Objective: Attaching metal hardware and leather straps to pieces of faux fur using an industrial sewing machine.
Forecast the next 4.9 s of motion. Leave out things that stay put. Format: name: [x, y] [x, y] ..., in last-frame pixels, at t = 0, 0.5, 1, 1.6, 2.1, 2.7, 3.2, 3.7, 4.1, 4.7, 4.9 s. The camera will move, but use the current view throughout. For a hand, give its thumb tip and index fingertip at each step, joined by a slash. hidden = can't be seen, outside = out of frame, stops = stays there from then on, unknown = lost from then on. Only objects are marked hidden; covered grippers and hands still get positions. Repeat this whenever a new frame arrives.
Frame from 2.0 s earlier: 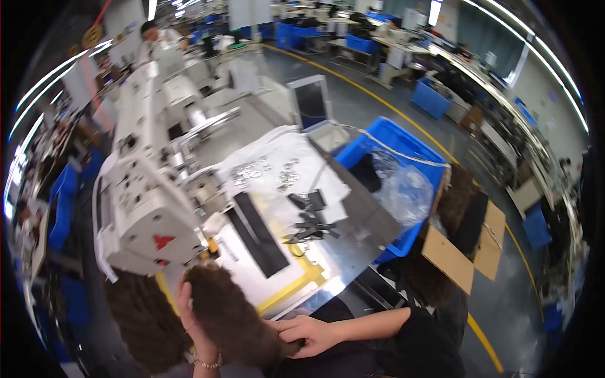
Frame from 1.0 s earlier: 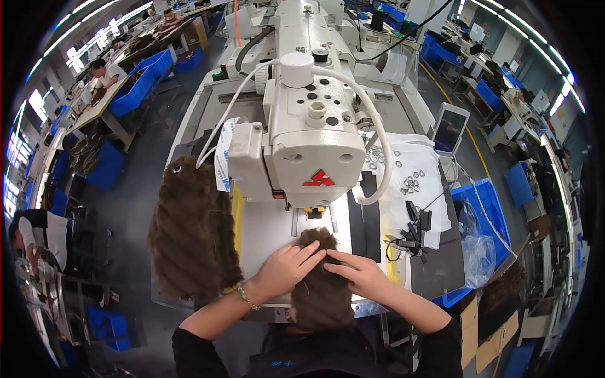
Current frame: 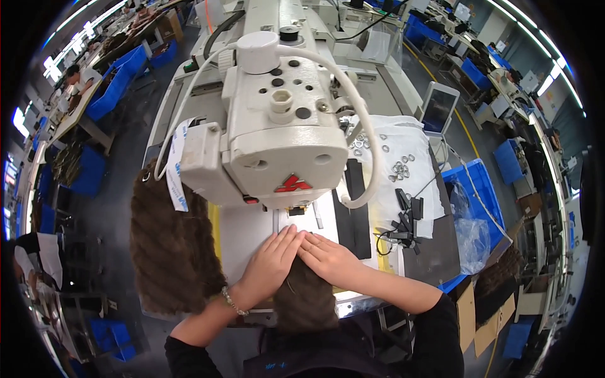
brown faux fur piece: [303, 285] [301, 291] [301, 290] [303, 291] [303, 289] [303, 276] stops
left hand: [290, 257]/[299, 234] [282, 265]/[289, 246] [285, 270]/[290, 250] [284, 269]/[292, 250] [286, 268]/[292, 251] [290, 248]/[294, 230] [285, 235]/[289, 222] [286, 236]/[291, 222] [288, 235]/[291, 223] [292, 260]/[295, 247] [288, 248]/[293, 236]
right hand: [311, 263]/[298, 244] [305, 264]/[298, 247] [309, 266]/[302, 254] [311, 267]/[302, 254] [313, 266]/[307, 258] [311, 245]/[308, 238] [308, 233]/[305, 225] [312, 232]/[307, 225] [313, 233]/[308, 226] [314, 253]/[313, 249] [311, 239]/[310, 235]

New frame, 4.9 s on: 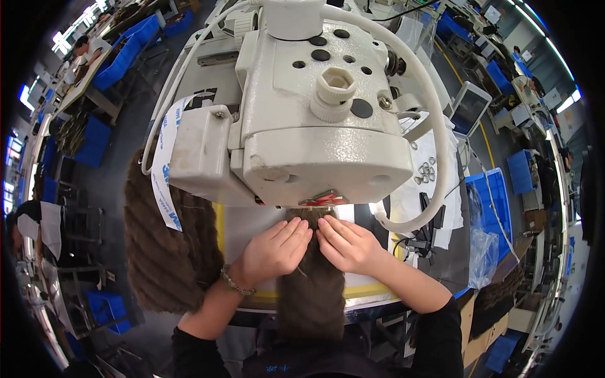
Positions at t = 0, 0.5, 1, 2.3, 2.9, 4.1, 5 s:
brown faux fur piece: [310, 276] [310, 274] [309, 272] [310, 272] [310, 272] [316, 299] [314, 297]
left hand: [299, 245]/[306, 233] [297, 233]/[303, 221] [296, 231]/[302, 219] [295, 231]/[296, 223] [294, 239]/[295, 234] [310, 254]/[323, 237] [305, 238]/[318, 222]
right hand: [326, 238]/[325, 234] [325, 229]/[324, 225] [327, 232]/[322, 223] [334, 231]/[329, 222] [333, 238]/[330, 233] [325, 304]/[330, 297] [323, 296]/[328, 294]

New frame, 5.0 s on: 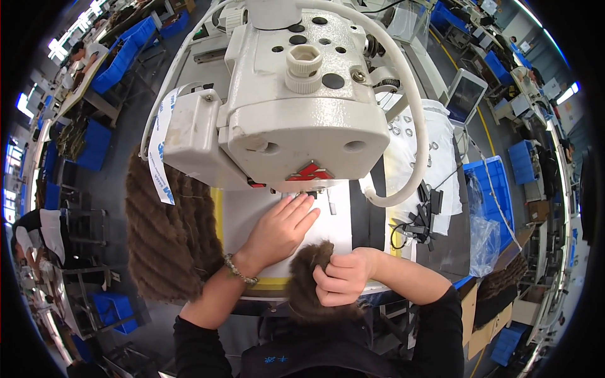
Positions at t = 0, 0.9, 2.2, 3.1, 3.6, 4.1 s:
brown faux fur piece: [312, 283] [312, 283] [326, 268] [320, 274] [318, 271] [312, 261]
left hand: [303, 225]/[315, 209] [302, 223]/[314, 209] [293, 247]/[317, 228] [300, 248]/[307, 231] [300, 247]/[306, 231] [299, 223]/[305, 210]
right hand: [321, 283]/[326, 281] [319, 280]/[327, 280] [336, 251]/[341, 245] [334, 245]/[326, 237] [330, 244]/[324, 237] [328, 221]/[325, 214]

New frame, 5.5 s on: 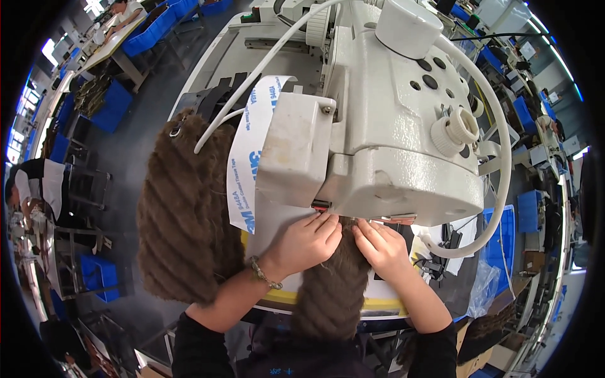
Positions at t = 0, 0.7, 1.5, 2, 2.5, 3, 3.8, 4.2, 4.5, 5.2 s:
left hand: [328, 236]/[337, 227] [327, 233]/[326, 228] [325, 235]/[327, 227] [326, 231]/[324, 226] [327, 229]/[324, 227] [325, 226]/[325, 221] [320, 228]/[323, 222] [314, 232]/[322, 225] [328, 243]/[332, 232] [339, 246]/[355, 237]
right hand: [362, 241]/[358, 229] [365, 241]/[362, 227] [364, 244]/[360, 231] [365, 242]/[362, 230] [366, 242]/[363, 228] [365, 241]/[361, 228] [362, 242]/[361, 229] [358, 244]/[358, 233] [347, 275]/[339, 254] [338, 284]/[332, 263]

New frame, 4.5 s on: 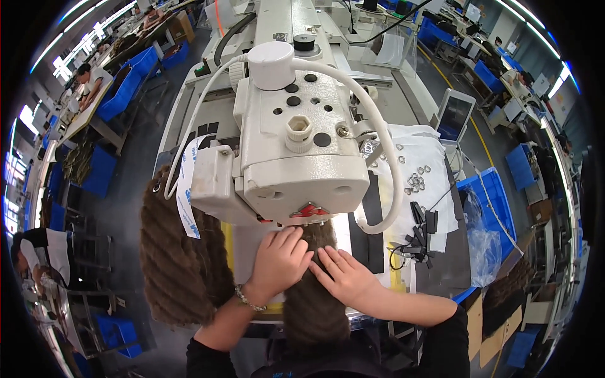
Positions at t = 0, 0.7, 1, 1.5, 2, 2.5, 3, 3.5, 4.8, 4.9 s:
small metal ring: hidden hidden hidden hidden hidden [385, 157] [320, 267] [326, 276] [320, 268] [322, 266]
left hand: [303, 254]/[305, 243] [316, 255]/[329, 243] [310, 255]/[326, 243] [326, 283]/[333, 247] [331, 296]/[340, 251] [330, 295]/[337, 253] [319, 273]/[318, 256] [319, 279]/[323, 273] [314, 269]/[313, 265] [315, 270]/[315, 267]
right hand: [330, 278]/[317, 261] [325, 289]/[314, 271] [325, 288]/[318, 273] [340, 312]/[318, 297] [392, 167]/[389, 160] [384, 162]/[387, 157] [328, 273]/[328, 267] [349, 266]/[352, 258] [324, 275]/[326, 278] [325, 274]/[326, 277]

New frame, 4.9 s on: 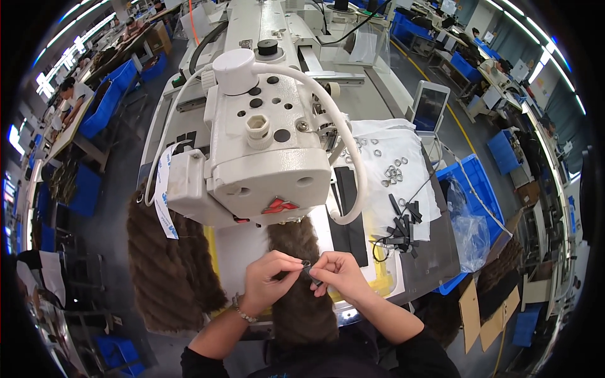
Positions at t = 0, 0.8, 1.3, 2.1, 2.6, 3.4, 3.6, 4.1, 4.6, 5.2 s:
small metal ring: [305, 264] [297, 258] [285, 248] [286, 245] [291, 245] [298, 223] [297, 223] [298, 222] [294, 225] [295, 227]
short black leather strap: [311, 274] [305, 260] [291, 249] [292, 247] [296, 246] [307, 224] [307, 225] [308, 224] [303, 227] hidden
left hand: [299, 268]/[299, 265] [291, 256]/[291, 249] [283, 246]/[284, 239] [284, 245]/[288, 236] [285, 246]/[287, 239] [290, 240]/[291, 221] [289, 240]/[290, 221] [288, 239]/[290, 220] [293, 239]/[287, 218] [297, 245]/[291, 218]
right hand: [310, 272]/[312, 274] [303, 271]/[301, 265] [295, 257]/[291, 255] [294, 256]/[294, 254] [298, 251]/[297, 247] [305, 227]/[303, 220] [304, 230]/[301, 223] [303, 227]/[301, 220] [299, 232]/[296, 225] [304, 241]/[299, 234]

